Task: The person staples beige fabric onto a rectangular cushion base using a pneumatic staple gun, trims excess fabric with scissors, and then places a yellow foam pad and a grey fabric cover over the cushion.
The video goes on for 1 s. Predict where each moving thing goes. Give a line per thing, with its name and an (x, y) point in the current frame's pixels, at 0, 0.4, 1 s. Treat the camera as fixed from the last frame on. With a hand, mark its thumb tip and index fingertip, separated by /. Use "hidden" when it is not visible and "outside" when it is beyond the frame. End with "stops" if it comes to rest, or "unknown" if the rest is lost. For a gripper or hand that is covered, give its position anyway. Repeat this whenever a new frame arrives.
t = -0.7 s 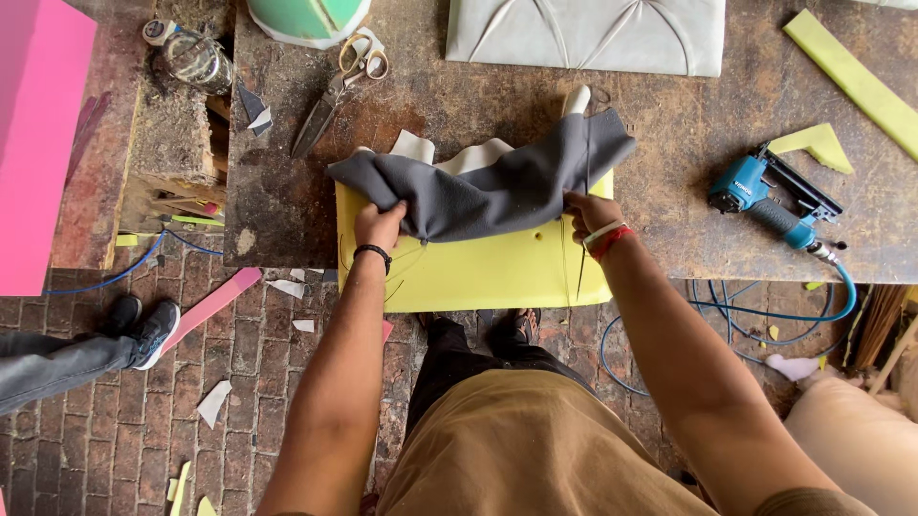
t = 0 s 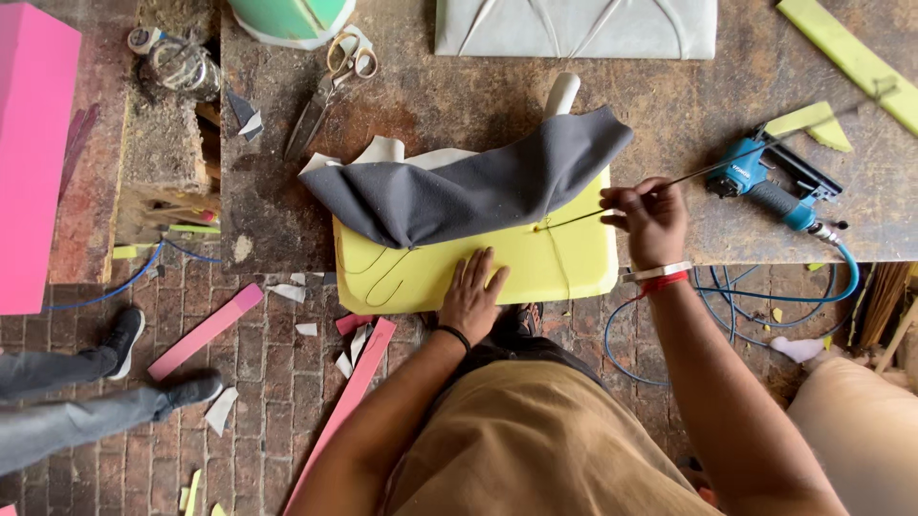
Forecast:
long metal upholstery needle: (713, 166) (624, 165) (560, 244)
yellow foam pad: (476, 251) (446, 271) (450, 277)
left hand: (494, 307)/(504, 265) (448, 306)/(470, 284) (450, 319)/(476, 296)
right hand: (629, 192)/(637, 189) (558, 220)/(565, 222) (526, 268)/(525, 262)

